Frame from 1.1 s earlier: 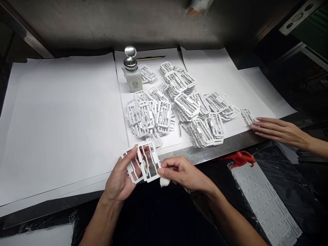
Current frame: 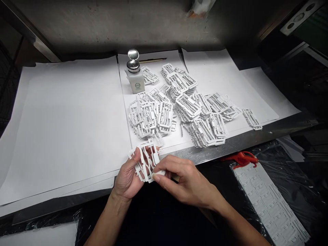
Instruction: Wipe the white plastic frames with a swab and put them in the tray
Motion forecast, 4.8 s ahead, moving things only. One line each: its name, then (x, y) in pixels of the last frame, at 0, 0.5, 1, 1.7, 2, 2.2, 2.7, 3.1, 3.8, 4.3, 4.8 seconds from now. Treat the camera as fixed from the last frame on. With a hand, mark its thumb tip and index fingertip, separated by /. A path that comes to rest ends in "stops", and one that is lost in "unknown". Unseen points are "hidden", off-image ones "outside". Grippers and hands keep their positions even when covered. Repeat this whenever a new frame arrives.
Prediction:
small white swab: (159, 174) (164, 133) (163, 183) (164, 153) (156, 144) (155, 99) (131, 63) (131, 63) (132, 63) (133, 106) (134, 168)
bunch of white plastic frames: (145, 162) (147, 166) (144, 160) (150, 166) (148, 167) (140, 167) (116, 156) (119, 154) (116, 153) (110, 155) (122, 154)
left hand: (139, 147)/(151, 146) (139, 149)/(149, 147) (136, 145)/(147, 142) (155, 165)/(156, 152) (156, 164)/(155, 155) (145, 155)/(147, 147) (107, 139)/(121, 136) (107, 140)/(121, 134) (114, 150)/(117, 132) (111, 147)/(110, 132) (105, 140)/(119, 132)
right hand: (159, 176)/(154, 174) (160, 138)/(155, 136) (161, 173)/(164, 180) (164, 156)/(160, 150) (155, 148)/(151, 147) (155, 101)/(153, 98) (135, 63)/(135, 69) (137, 62)/(135, 68) (138, 61)/(135, 66) (142, 65)/(139, 71) (137, 171)/(129, 168)

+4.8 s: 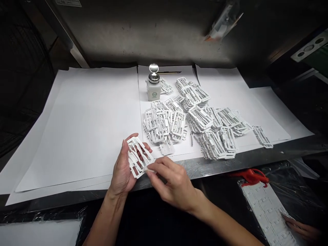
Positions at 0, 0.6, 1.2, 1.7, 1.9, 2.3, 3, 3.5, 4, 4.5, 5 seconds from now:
small white swab: (150, 171) (146, 151) (181, 143) (181, 175) (176, 163) (183, 159) (177, 159) (169, 143) (171, 156) (174, 172) (174, 163)
bunch of white plastic frames: (139, 156) (138, 160) (141, 160) (148, 155) (145, 156) (144, 157) (144, 159) (147, 162) (146, 161) (148, 166) (148, 167)
white plastic frame: (178, 123) (178, 123) (178, 123) (163, 154) (158, 154) (157, 155) (158, 157) (161, 162) (160, 161) (161, 164) (163, 168)
left hand: (126, 142)/(137, 135) (128, 142)/(140, 137) (142, 147)/(146, 138) (160, 150)/(158, 141) (160, 151)/(153, 141) (158, 152)/(152, 142) (159, 155)/(152, 143) (162, 161)/(157, 147) (161, 159)/(155, 146) (155, 152)/(159, 147) (156, 153)/(160, 148)
right hand: (153, 174)/(146, 170) (150, 155)/(146, 154) (181, 134)/(182, 137) (176, 161)/(178, 164) (175, 165)/(173, 162) (181, 162)/(179, 158) (176, 163)/(172, 157) (167, 146)/(164, 142) (172, 159)/(169, 157) (172, 174)/(171, 175) (171, 163)/(169, 165)

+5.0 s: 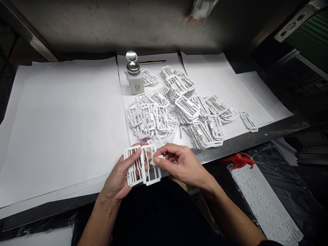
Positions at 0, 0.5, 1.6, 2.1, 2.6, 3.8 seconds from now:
small white swab: (159, 159) (161, 175) (151, 163) (163, 175) (164, 146) (144, 169)
bunch of white plastic frames: (134, 165) (130, 163) (130, 160) (132, 158) (141, 162) (139, 155)
white plastic frame: (151, 165) (147, 161) (149, 154) (153, 152) (146, 160) hidden
left hand: (141, 150)/(146, 144) (137, 148)/(142, 142) (140, 149)/(139, 141) (144, 147)/(140, 138) (137, 152)/(145, 142) (137, 144)/(146, 140)
right hand: (155, 159)/(155, 162) (159, 171)/(161, 177) (152, 166)/(148, 165) (161, 164)/(167, 173) (160, 150)/(157, 146) (150, 173)/(145, 173)

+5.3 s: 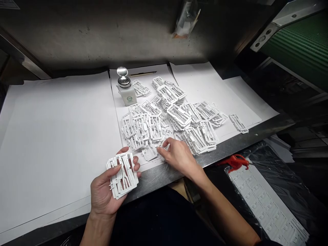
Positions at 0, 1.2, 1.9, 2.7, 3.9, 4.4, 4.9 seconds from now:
small white swab: hidden (140, 158) (154, 180) (154, 185) (147, 159) (136, 178) (148, 185)
bunch of white plastic frames: (122, 174) (133, 179) (127, 173) (129, 173) (130, 173) (126, 170) (126, 168)
white plastic frame: (155, 128) (145, 178) (138, 166) (142, 165) (137, 169) (135, 164) (135, 166)
left hand: (122, 165)/(128, 148) (138, 172)/(140, 155) (137, 164)/(138, 151) (138, 163)/(137, 150) (127, 163)/(132, 150) (127, 162)/(131, 150) (129, 160)/(129, 147)
right hand: (159, 146)/(164, 146) (144, 156)/(140, 152) (156, 180)/(150, 178) (152, 174)/(156, 181) (148, 163)/(144, 161) (137, 185)/(135, 183) (147, 187)/(143, 178)

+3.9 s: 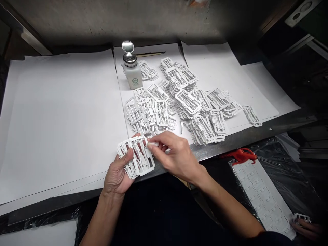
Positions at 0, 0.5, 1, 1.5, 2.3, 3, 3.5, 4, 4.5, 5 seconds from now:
small white swab: (153, 144) (142, 162) (153, 169) (152, 170) (157, 171) (161, 172) (160, 161) (162, 166) (154, 174) (166, 157)
bunch of white plastic frames: (135, 157) (131, 154) (131, 152) (139, 152) (128, 153) (130, 156) (126, 156) stops
white plastic frame: (142, 154) (140, 148) (140, 150) (146, 147) hidden hidden hidden hidden hidden hidden
white plastic frame: (162, 113) (162, 113) (162, 113) (162, 113) (160, 111) (149, 154) (144, 151) stops
left hand: (132, 147)/(137, 135) (133, 146)/(136, 135) (135, 144)/(135, 132) (122, 139)/(139, 133) (133, 149)/(135, 136) (142, 151)/(141, 139) (142, 149)/(141, 142) (138, 147)/(136, 140) (139, 147)/(137, 140) (141, 149)/(138, 139)
right hand: (154, 148)/(150, 146) (143, 168)/(141, 166) (152, 171)/(148, 163) (152, 160)/(155, 169) (165, 121)/(167, 123) (158, 161)/(160, 163) (159, 166)/(156, 159) (162, 165)/(160, 166) (152, 163)/(151, 167) (166, 151)/(165, 155)

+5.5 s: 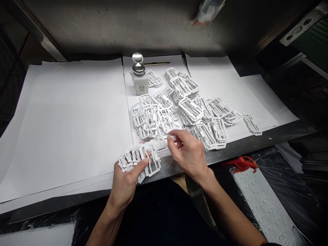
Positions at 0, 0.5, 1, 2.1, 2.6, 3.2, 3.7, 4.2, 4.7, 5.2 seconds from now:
small white swab: (172, 138) (172, 135) (170, 145) (160, 151) (163, 148) (162, 144) (158, 160) (168, 137) (168, 155) (172, 185)
bunch of white plastic frames: (134, 163) (137, 163) (137, 162) (138, 159) (138, 158) (142, 164) (142, 164) (145, 166) (144, 163) (139, 162)
white plastic frame: (151, 159) (155, 162) (156, 161) (154, 156) (155, 156) (160, 166) (160, 167) (163, 168) (161, 165) (161, 162)
left hand: (150, 158)/(148, 147) (152, 159)/(151, 151) (152, 158)/(150, 149) (151, 157)/(143, 144) (152, 157)/(145, 143) (154, 166)/(153, 147) (154, 168)/(153, 147) (157, 170)/(156, 149) (155, 168)/(155, 147) (152, 166)/(151, 144)
right hand: (168, 138)/(164, 136) (167, 139)/(164, 136) (170, 145)/(166, 141) (161, 152)/(158, 155) (164, 150)/(160, 151) (162, 148)/(158, 145) (161, 158)/(155, 157) (167, 140)/(163, 140) (167, 156)/(163, 157) (165, 176)/(172, 181)

